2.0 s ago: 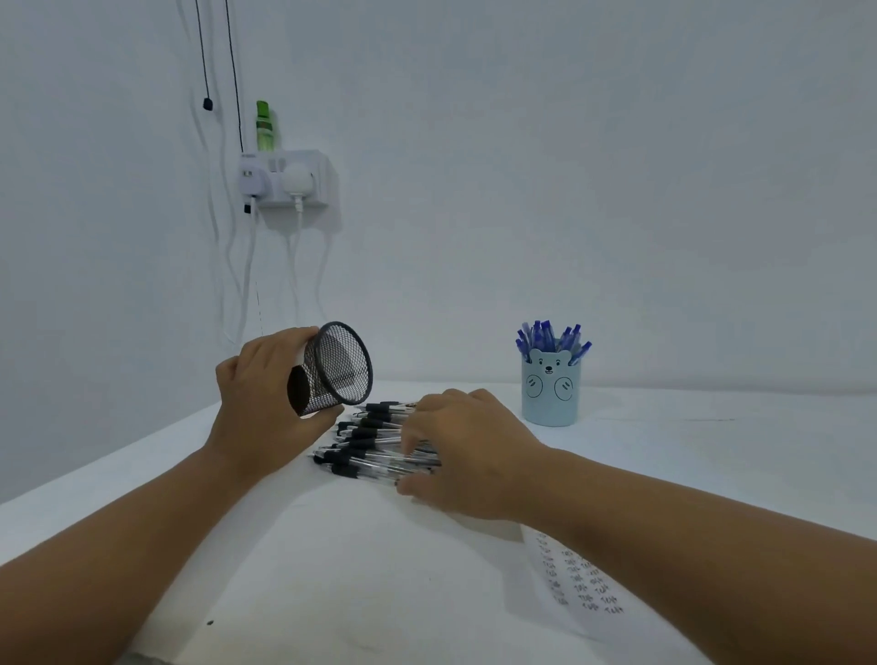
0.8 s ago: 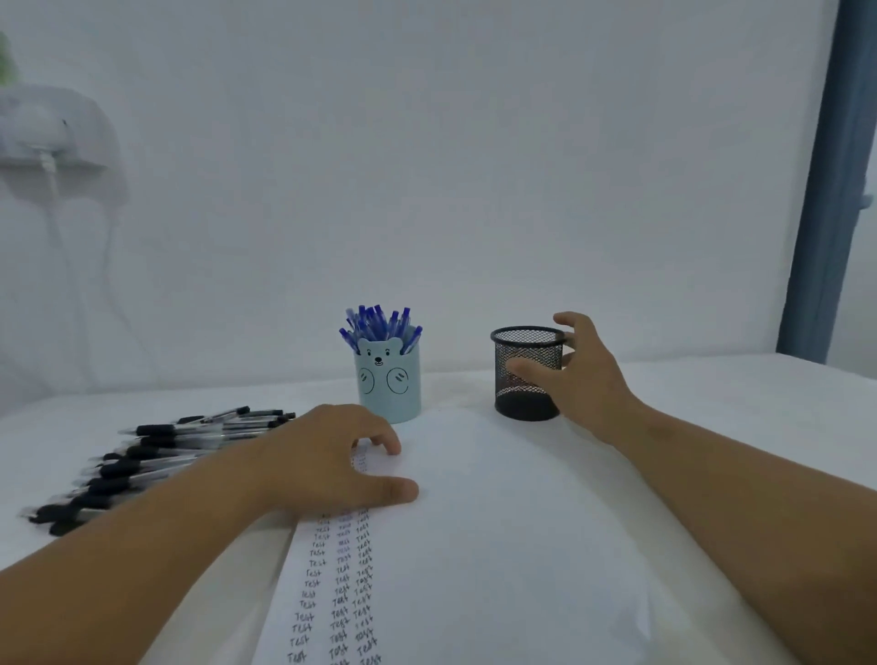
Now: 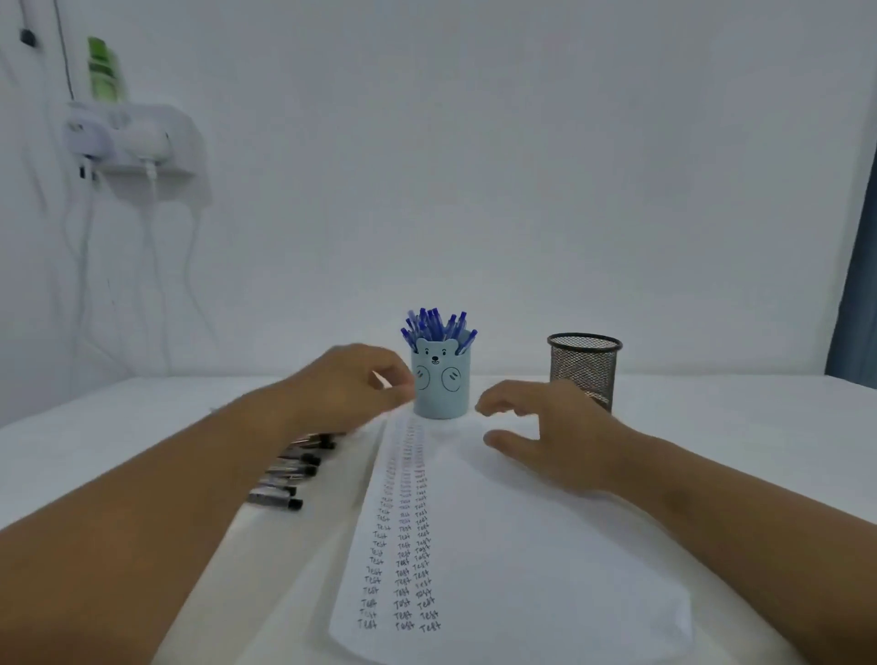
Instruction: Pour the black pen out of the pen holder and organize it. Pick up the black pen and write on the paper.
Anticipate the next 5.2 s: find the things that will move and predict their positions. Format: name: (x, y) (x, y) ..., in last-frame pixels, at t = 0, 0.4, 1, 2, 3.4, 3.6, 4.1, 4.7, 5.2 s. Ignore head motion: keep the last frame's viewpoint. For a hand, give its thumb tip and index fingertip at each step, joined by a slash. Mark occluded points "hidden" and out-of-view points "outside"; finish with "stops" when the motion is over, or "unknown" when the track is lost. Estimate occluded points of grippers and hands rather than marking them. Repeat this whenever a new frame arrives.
black pen: hidden (293, 405) (273, 322) (393, 359) (483, 375) (506, 365) (454, 348) (473, 358) (461, 380)
left hand: (417, 390)/(416, 390) (312, 410)/(322, 395) (273, 330)/(292, 329) (363, 318)/(389, 326) (399, 467)/(396, 449) (396, 461)/(397, 442) stops
right hand: (488, 436)/(477, 409) (463, 461)/(452, 457) (459, 464)/(453, 459) (417, 397)/(418, 398) (439, 380)/(431, 395) (463, 324)/(468, 353) (415, 364)/(463, 338) (433, 361)/(423, 372) (425, 406)/(434, 410)

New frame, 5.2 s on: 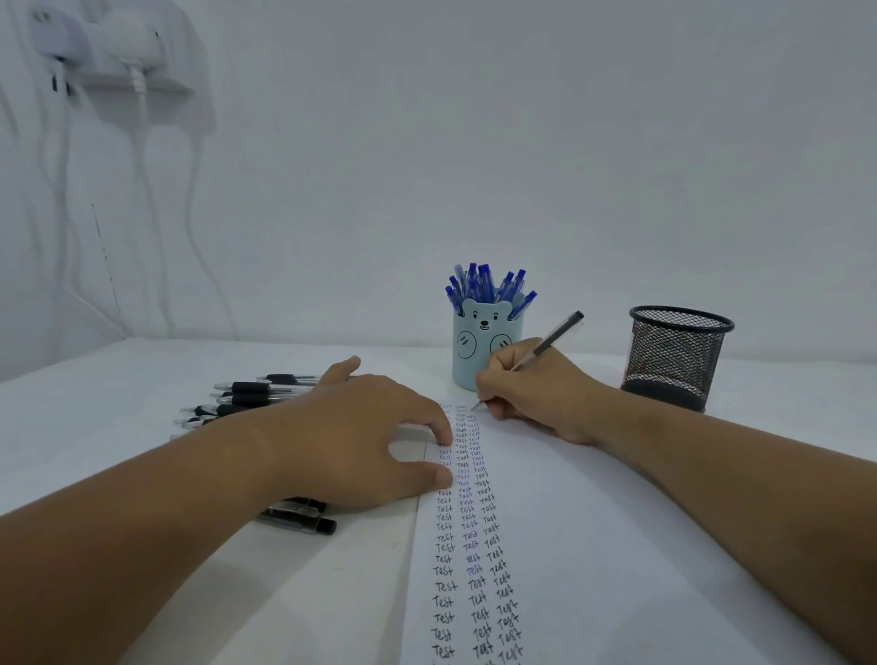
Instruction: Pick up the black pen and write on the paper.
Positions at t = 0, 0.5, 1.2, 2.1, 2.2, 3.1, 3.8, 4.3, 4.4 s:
black pen: (529, 359) (527, 358) (529, 358) (531, 357) (528, 358) (592, 361) (630, 400) (637, 411) (632, 409)
left hand: (457, 463)/(452, 431) (457, 464)/(452, 432) (455, 464)/(454, 433) (455, 462)/(453, 432) (456, 463)/(453, 435) (493, 459)/(506, 448) (522, 499)/(516, 452) (524, 498)/(512, 448) (517, 492)/(512, 446)
right hand: (481, 388)/(495, 394) (475, 390)/(490, 397) (477, 387)/(496, 394) (482, 385)/(500, 392) (480, 386)/(497, 392) (559, 338)/(553, 356) (630, 399)/(616, 402) (628, 413)/(629, 416) (626, 412)/(631, 418)

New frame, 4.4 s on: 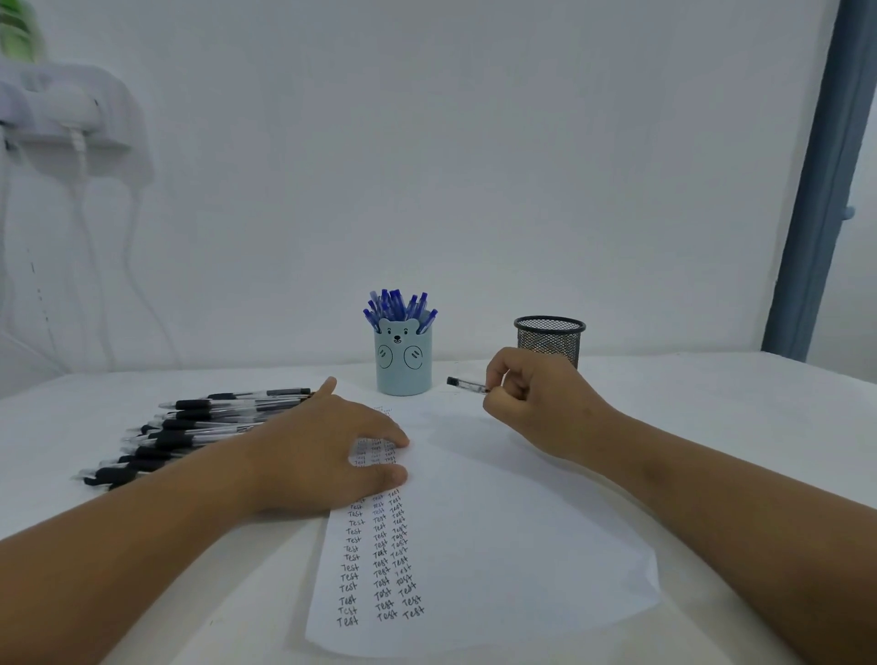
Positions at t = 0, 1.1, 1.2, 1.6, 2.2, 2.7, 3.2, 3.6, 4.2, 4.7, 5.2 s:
black pen: (477, 388) hidden hidden hidden hidden hidden hidden (575, 398) stops
black pen: hidden hidden hidden (286, 397) (287, 374) (288, 350) (350, 332) (431, 359) (423, 366) stops
left hand: (409, 460)/(413, 431) (374, 413)/(378, 406) (329, 402)/(341, 397) (299, 397)/(304, 401) (277, 316)/(266, 347) (249, 286)/(265, 306) (339, 320)/(321, 308) (372, 444)/(367, 424) stops
right hand: (495, 397)/(496, 400) (424, 430)/(422, 437) (406, 428)/(424, 431) (400, 443)/(415, 421) (405, 443)/(465, 451) (399, 442)/(465, 452) (370, 369)/(384, 369) (391, 383)/(395, 383) (385, 394)/(398, 396) stops

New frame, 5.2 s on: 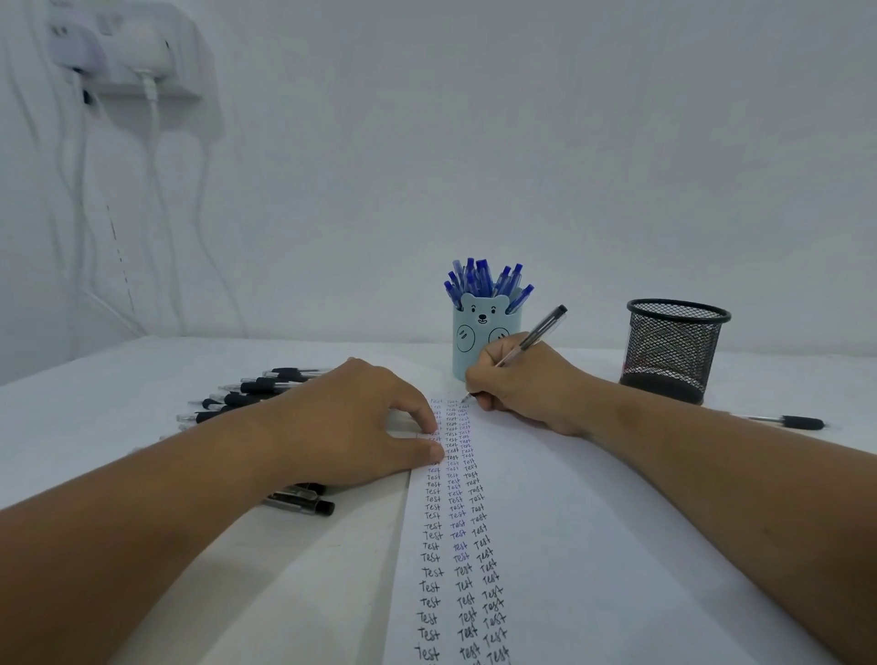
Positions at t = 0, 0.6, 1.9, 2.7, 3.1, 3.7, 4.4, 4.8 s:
black pen: (515, 352) (514, 352) (542, 317) (488, 329) (471, 323) (654, 389) (765, 441) (789, 447)
left hand: (448, 444)/(441, 424) (449, 445)/(441, 425) (448, 446)/(443, 427) (443, 448)/(439, 426) (443, 442)/(437, 424) (502, 478)/(484, 449) (530, 484)/(514, 442) (373, 392)/(389, 395)
right hand: (466, 380)/(482, 388) (470, 379)/(486, 385) (486, 312)/(510, 336) (465, 343)/(493, 363) (470, 340)/(490, 368) (609, 388)/(602, 383) (701, 410)/(675, 409) (458, 425)/(455, 415)

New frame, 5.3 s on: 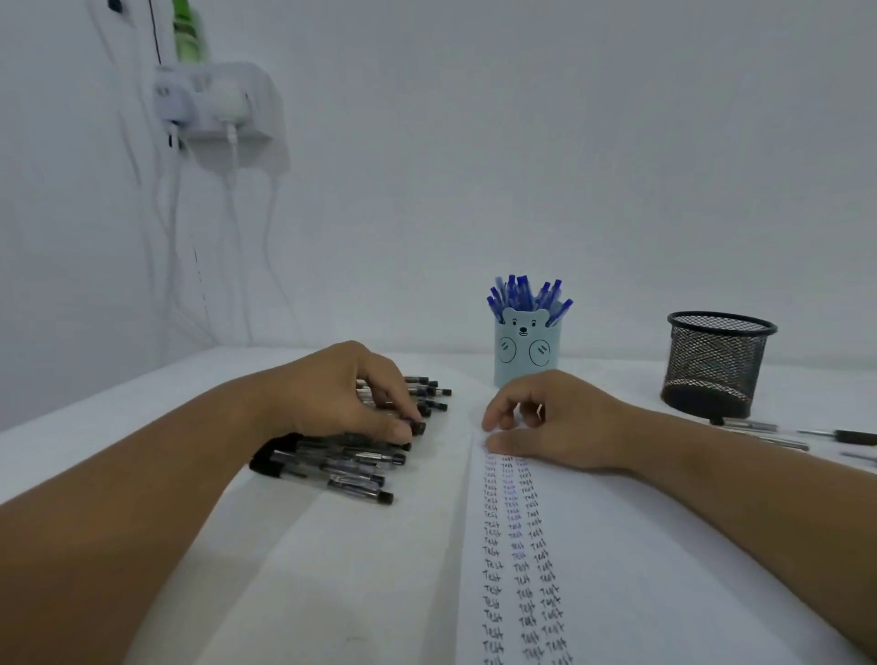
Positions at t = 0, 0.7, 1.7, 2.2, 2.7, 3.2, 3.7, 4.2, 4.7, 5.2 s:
black pen: (397, 422) (329, 331) (525, 329) (562, 355) (557, 358) (558, 358) (558, 356) (558, 356) (558, 355) (583, 344)
left hand: (416, 435)/(421, 423) (293, 270)/(316, 298) (427, 320)/(454, 331) (504, 457)/(504, 445) stops
right hand: (483, 442)/(487, 429) (484, 438)/(488, 430) (515, 372)/(526, 384) (522, 388)/(529, 388) (517, 392)/(525, 398) (516, 389)/(525, 398) (519, 387)/(530, 396) (520, 386)/(535, 393) (522, 384)/(538, 392) (536, 340)/(545, 382)

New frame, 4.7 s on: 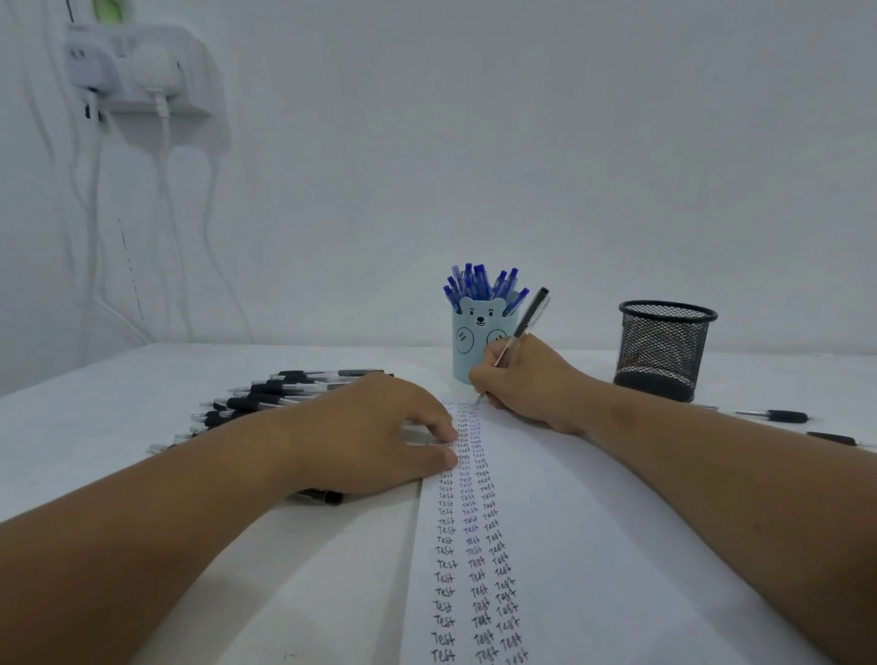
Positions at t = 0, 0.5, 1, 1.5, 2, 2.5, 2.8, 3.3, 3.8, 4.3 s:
black pen: (513, 343) (537, 330) (481, 323) (510, 304) (803, 452) (780, 444) (766, 438) (742, 429) (742, 429) hidden
black pen: hidden hidden hidden hidden hidden hidden hidden (337, 411) (272, 310) (335, 344)
left hand: (458, 453)/(459, 442) (455, 455)/(456, 439) (453, 454)/(454, 442) (517, 458)/(498, 439) (551, 516)/(538, 464) (486, 431)/(492, 429) (370, 409)/(385, 402) (364, 407)/(365, 411) (224, 243)/(238, 252) (288, 295)/(293, 288)
right hand: (478, 374)/(494, 382) (491, 329)/(501, 371) (471, 332)/(481, 340) (508, 310)/(521, 325) (763, 441)/(730, 429) (559, 423)/(550, 414) (472, 448)/(474, 434) (449, 423)/(475, 424) (453, 420)/(477, 422) (452, 376)/(460, 386)

